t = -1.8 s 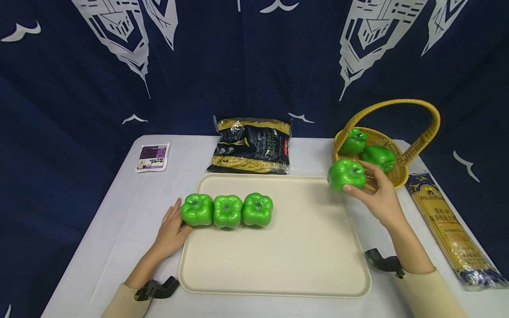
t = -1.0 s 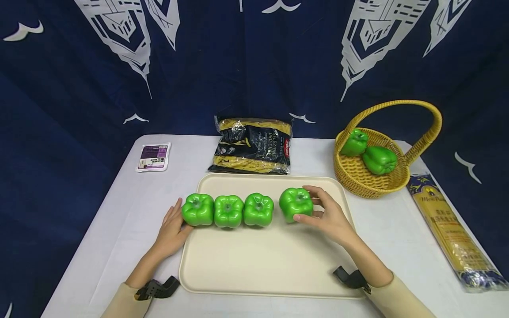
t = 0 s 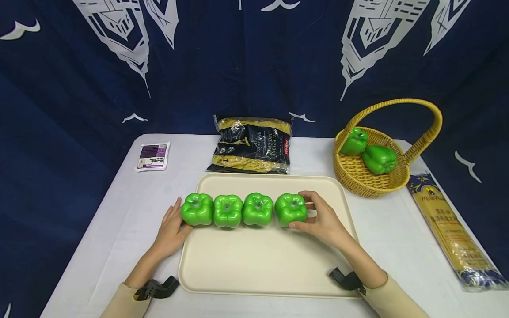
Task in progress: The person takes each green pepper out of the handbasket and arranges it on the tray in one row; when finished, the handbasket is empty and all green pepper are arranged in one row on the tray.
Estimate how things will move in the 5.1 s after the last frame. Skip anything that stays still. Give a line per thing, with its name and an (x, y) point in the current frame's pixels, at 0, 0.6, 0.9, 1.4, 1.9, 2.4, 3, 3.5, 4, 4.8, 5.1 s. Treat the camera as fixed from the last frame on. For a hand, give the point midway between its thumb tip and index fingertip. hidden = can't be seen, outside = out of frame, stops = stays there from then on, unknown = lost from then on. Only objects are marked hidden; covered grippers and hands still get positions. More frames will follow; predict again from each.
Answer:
right hand: (300, 210) (300, 211) (300, 210) (303, 210) (319, 204) (379, 177) (416, 144) (408, 145) (398, 148) (391, 153) (392, 154)

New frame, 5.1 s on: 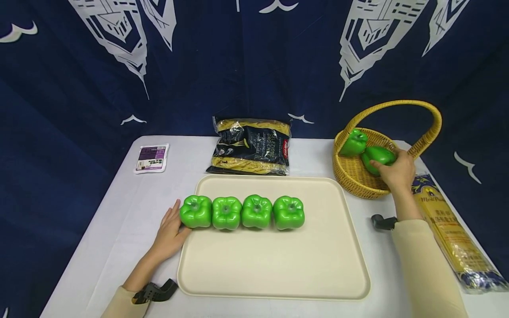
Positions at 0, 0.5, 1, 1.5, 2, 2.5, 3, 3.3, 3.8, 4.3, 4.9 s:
green bell pepper: (379, 160) (377, 160) (379, 160) (379, 159) (387, 158) (408, 160) (409, 169) (387, 178) (346, 193) (326, 207) (321, 213)
right hand: (391, 155) (389, 156) (391, 156) (392, 154) (399, 150) (419, 152) (420, 162) (394, 173) (352, 190) (328, 205) (320, 212)

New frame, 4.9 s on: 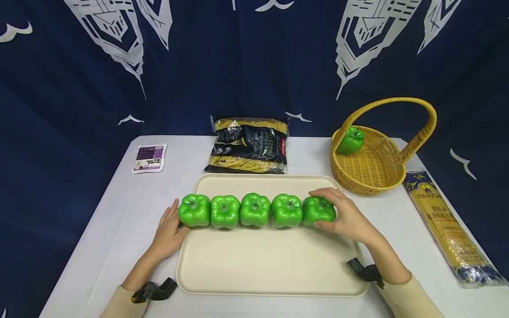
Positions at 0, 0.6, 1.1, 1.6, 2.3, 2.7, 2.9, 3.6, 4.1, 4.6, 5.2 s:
green bell pepper: (351, 140) (351, 140) (351, 140) (351, 140) (351, 140) (351, 140) (351, 141) (351, 142) (350, 142) (352, 142) (367, 146)
right hand: (318, 209) (319, 210) (331, 202) (376, 158) (379, 126) (363, 132) (361, 134) (361, 136) (359, 137) (363, 136) (380, 142)

